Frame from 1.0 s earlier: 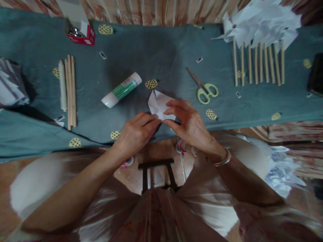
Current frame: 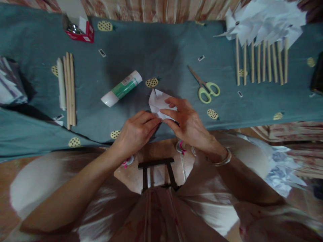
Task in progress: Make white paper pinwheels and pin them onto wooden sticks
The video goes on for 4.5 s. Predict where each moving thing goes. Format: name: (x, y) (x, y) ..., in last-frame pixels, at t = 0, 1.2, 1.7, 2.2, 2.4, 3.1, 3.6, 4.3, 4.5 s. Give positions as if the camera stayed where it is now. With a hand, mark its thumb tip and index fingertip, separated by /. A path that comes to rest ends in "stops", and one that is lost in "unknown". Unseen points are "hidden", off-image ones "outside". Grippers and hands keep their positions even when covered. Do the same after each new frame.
white paper pinwheel: (162, 108) (163, 108) (160, 107) (156, 107) stops
left hand: (159, 125)/(162, 122) (158, 124)/(162, 121) (147, 113)/(151, 111) (157, 123)/(157, 119) (154, 123)/(155, 121) (154, 127)/(159, 120) (154, 126)/(157, 123) stops
right hand: (164, 120)/(157, 115) (172, 110)/(165, 101) (173, 108)/(169, 104) (166, 118)/(160, 120) (170, 119)/(161, 118) (159, 115)/(158, 117) (157, 115)/(158, 116) (160, 117)/(156, 120) (160, 117)/(157, 120)

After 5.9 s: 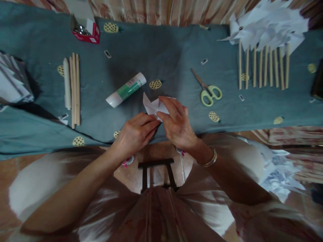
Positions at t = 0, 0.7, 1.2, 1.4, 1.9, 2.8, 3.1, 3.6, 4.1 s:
white paper pinwheel: (156, 110) (156, 109) (159, 109) (160, 109) (163, 114) stops
left hand: (157, 127)/(161, 125) (157, 127)/(160, 123) (155, 124)/(158, 120) (150, 119)/(155, 117) (163, 131)/(163, 126) (160, 131)/(164, 124) (159, 132)/(165, 129) stops
right hand: (163, 118)/(155, 118) (165, 117)/(156, 116) (172, 102)/(168, 93) (174, 106)/(170, 98) (175, 117)/(173, 111) (169, 119)/(167, 121) (168, 119)/(166, 122) stops

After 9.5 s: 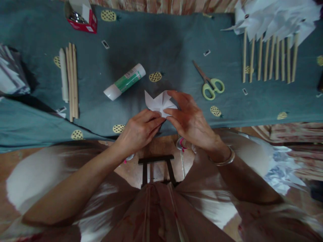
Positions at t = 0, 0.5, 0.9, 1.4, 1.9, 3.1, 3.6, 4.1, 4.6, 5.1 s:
white paper pinwheel: (161, 106) (160, 106) (160, 105) (158, 105) (157, 107) (155, 102) (153, 70) (150, 69) (158, 70) (169, 67)
left hand: (161, 125)/(166, 121) (161, 125)/(167, 121) (160, 124)/(165, 122) (158, 123)/(164, 117) (145, 107)/(148, 101) (151, 94)/(149, 94) (158, 78)/(145, 59) (155, 77)/(146, 61) (159, 74)/(150, 60) (173, 72)/(163, 56)
right hand: (169, 116)/(162, 116) (168, 115)/(160, 115) (168, 116)/(157, 114) (165, 116)/(152, 113) (166, 119)/(156, 116) (161, 111)/(156, 111) (153, 104)/(150, 80) (154, 101)/(149, 79) (173, 79)/(184, 47) (172, 70)/(180, 52)

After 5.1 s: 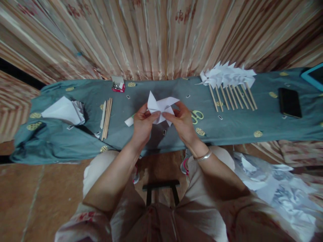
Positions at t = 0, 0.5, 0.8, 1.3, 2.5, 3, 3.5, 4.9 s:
white paper pinwheel: (161, 110) (162, 111) (162, 111) (161, 112) (152, 107) (137, 99) (123, 96) (124, 98)
left hand: (162, 112)/(157, 106) (163, 112)/(159, 106) (163, 112)/(158, 106) (162, 114)/(157, 106) (154, 108)/(148, 103) (139, 101)/(133, 96) (123, 96)/(122, 98) (123, 98)/(121, 97)
right hand: (161, 112)/(167, 102) (160, 112)/(166, 105) (160, 114)/(166, 106) (159, 116)/(164, 106) (157, 108)/(159, 102) (142, 105)/(145, 109) (99, 78)/(102, 73) (109, 82)/(110, 82)

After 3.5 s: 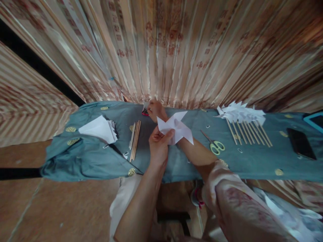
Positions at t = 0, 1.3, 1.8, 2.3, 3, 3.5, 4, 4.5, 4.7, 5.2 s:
white paper pinwheel: (175, 128) (175, 130) (175, 129) (178, 129) (186, 134) (186, 134) (194, 138) (198, 140) stops
small metal thumbtack: hidden hidden hidden hidden hidden hidden (209, 149) (201, 146) stops
left hand: (178, 129)/(170, 128) (176, 130)/(170, 128) (177, 132)/(170, 126) (181, 131)/(173, 127) (188, 136)/(180, 129) (188, 136)/(179, 129) (196, 139)/(188, 131) (202, 145)/(193, 134) stops

